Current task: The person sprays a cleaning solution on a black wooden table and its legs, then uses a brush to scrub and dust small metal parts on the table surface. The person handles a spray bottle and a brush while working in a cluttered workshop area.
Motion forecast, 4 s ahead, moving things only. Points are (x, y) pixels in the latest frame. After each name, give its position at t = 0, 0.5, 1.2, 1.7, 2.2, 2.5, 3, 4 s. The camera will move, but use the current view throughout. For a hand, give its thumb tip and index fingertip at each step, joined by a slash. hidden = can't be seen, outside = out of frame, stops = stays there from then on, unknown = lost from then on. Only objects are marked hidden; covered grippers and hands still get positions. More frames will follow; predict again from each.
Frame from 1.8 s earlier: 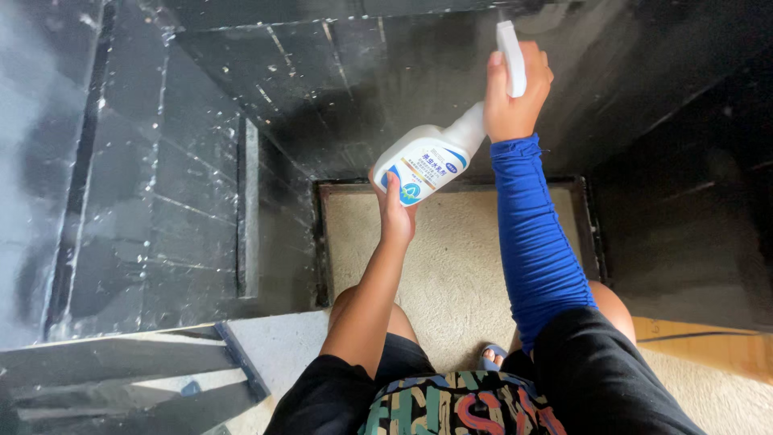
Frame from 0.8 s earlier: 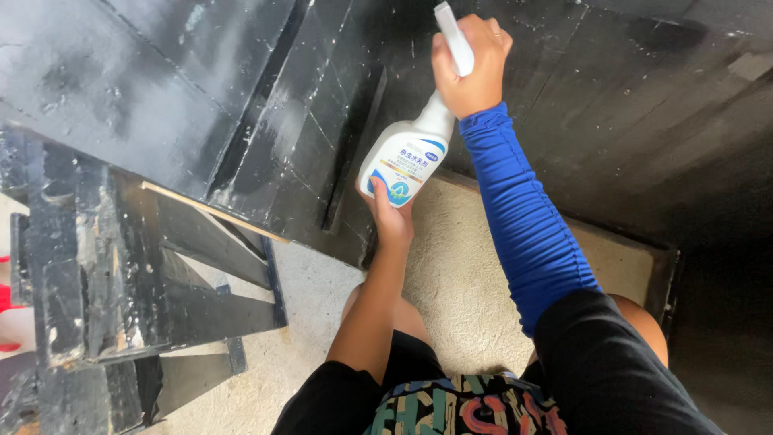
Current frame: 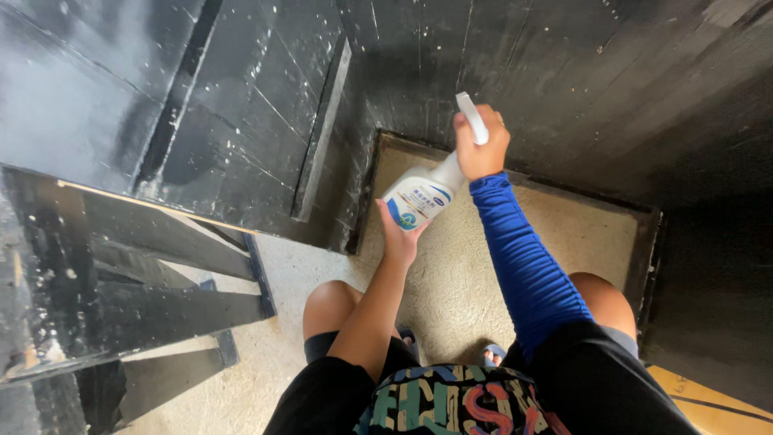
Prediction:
white spray bottle: (430, 188) (423, 207) (364, 235) (364, 276) (386, 290) (379, 269) (367, 249) (375, 239)
left hand: (373, 192)/(405, 177) (384, 209)/(412, 201) (332, 250)/(356, 232) (332, 294)/(355, 270) (356, 303)/(385, 289) (348, 284)/(362, 276) (336, 266)/(333, 272) (345, 259)/(346, 263)
right hand: (458, 107)/(463, 105) (419, 128)/(424, 128) (331, 174)/(333, 172) (325, 233)/(328, 228) (350, 242)/(349, 240) (356, 217)/(358, 214) (351, 185)/(353, 184) (363, 179)/(360, 175)

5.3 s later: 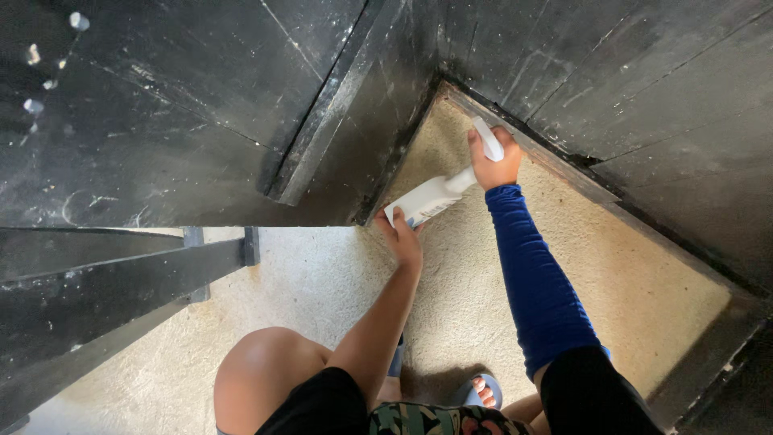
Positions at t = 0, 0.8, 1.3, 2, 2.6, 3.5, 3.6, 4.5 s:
white spray bottle: (437, 195) (509, 225) (562, 262) (641, 331) (614, 376) (658, 369) (683, 361) outside
left hand: (391, 195)/(385, 191) (466, 209)/(459, 200) (521, 233)/(516, 224) (608, 289)/(590, 275) (603, 328)/(596, 316) (621, 311)/(616, 299) (634, 296)/(627, 284) outside
right hand: (461, 111)/(475, 121) (582, 172)/(581, 194) (651, 226)/(647, 243) outside/(759, 355) (716, 419)/(707, 426) outside outside unknown

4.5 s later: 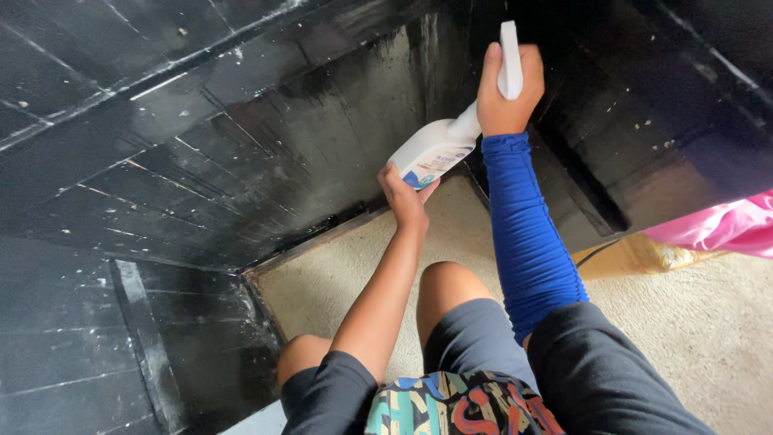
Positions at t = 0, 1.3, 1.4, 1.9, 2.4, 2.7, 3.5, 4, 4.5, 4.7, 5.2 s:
white spray bottle: (447, 141) (292, 157) (269, 168) (153, 235) (55, 283) (54, 293) (154, 405) outside (182, 417) (179, 380) (181, 335)
left hand: (387, 160)/(394, 155) (255, 207)/(267, 192) (235, 223)/(249, 205) (140, 293)/(156, 275) (67, 348)/(97, 321) (74, 358)/(97, 330) outside/(185, 409) outside outside/(205, 420) outside/(200, 394) (164, 391)/(189, 341)
right hand: (493, 30)/(503, 49) (222, 22)/(226, 18) (173, 47)/(188, 39) outside outside outside outside/(17, 422) outside outside/(50, 418) (37, 377)/(26, 365) (66, 256)/(76, 299)

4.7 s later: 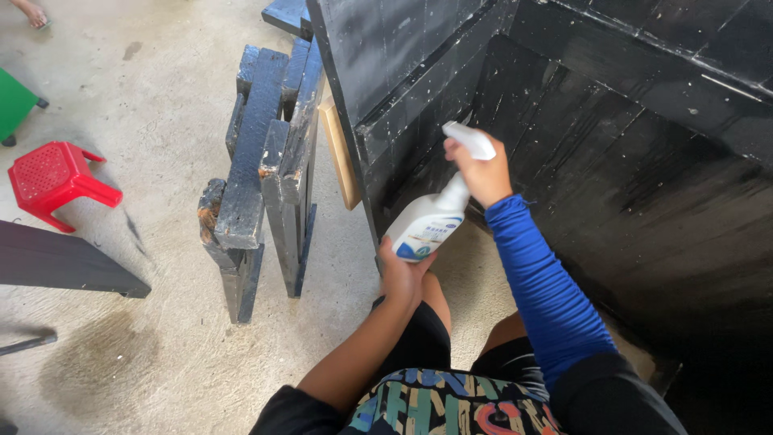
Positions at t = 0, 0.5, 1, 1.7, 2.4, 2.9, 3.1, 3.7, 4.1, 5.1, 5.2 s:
white spray bottle: (436, 215) (477, 204) (477, 205) (435, 197) (415, 212) (399, 228) (417, 231) (513, 211) (480, 178) outside outside
left hand: (383, 235)/(402, 228) (417, 207)/(445, 203) (410, 222)/(434, 217) (382, 216)/(409, 201) (369, 232)/(399, 223) (346, 253)/(376, 238) (362, 252)/(392, 242) (473, 232)/(483, 230) (464, 230)/(431, 178) outside outside
right hand: (448, 137)/(444, 125) (557, 117)/(506, 132) (527, 144)/(518, 125) (470, 166)/(449, 153) (431, 182)/(421, 170) (412, 197)/(414, 188) (434, 204)/(436, 193) (505, 188)/(503, 175) (486, 158)/(473, 141) outside outside

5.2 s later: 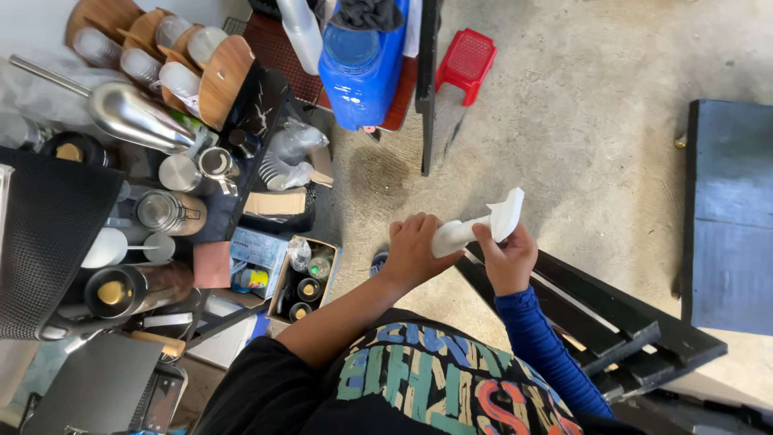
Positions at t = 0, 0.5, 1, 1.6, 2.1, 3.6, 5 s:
white spray bottle: (463, 234) (459, 161) (508, 48) (492, 3) outside outside outside
left hand: (459, 254)/(441, 227) (460, 184)/(440, 154) (520, 72)/(493, 58) (507, 21)/(478, 14) outside outside outside/(485, 13)
right hand: (477, 225)/(488, 214) (478, 154)/(486, 137) (532, 27)/(527, 15) outside outside outside outside

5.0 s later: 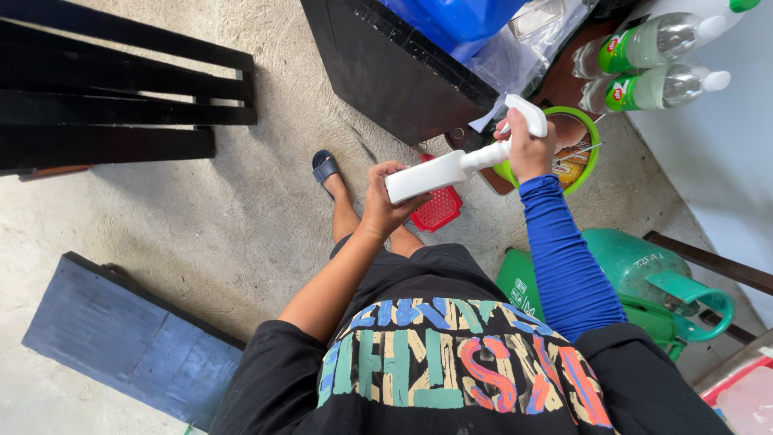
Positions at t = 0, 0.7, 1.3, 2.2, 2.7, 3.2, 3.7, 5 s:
white spray bottle: (453, 169) (451, 171) (452, 166) (455, 168) (466, 182) (467, 198) (317, 56) outside
left hand: (430, 198)/(395, 170) (431, 200)/(396, 174) (433, 195)/(398, 171) (435, 196)/(401, 173) (433, 198)/(412, 180) (428, 193)/(430, 179) (275, 87)/(283, 76) outside
right hand: (513, 112)/(501, 123) (508, 112)/(496, 125) (509, 103)/(501, 107) (511, 105)/(502, 108) (536, 128)/(516, 125) (542, 164)/(503, 132) (355, 63)/(352, 17) outside

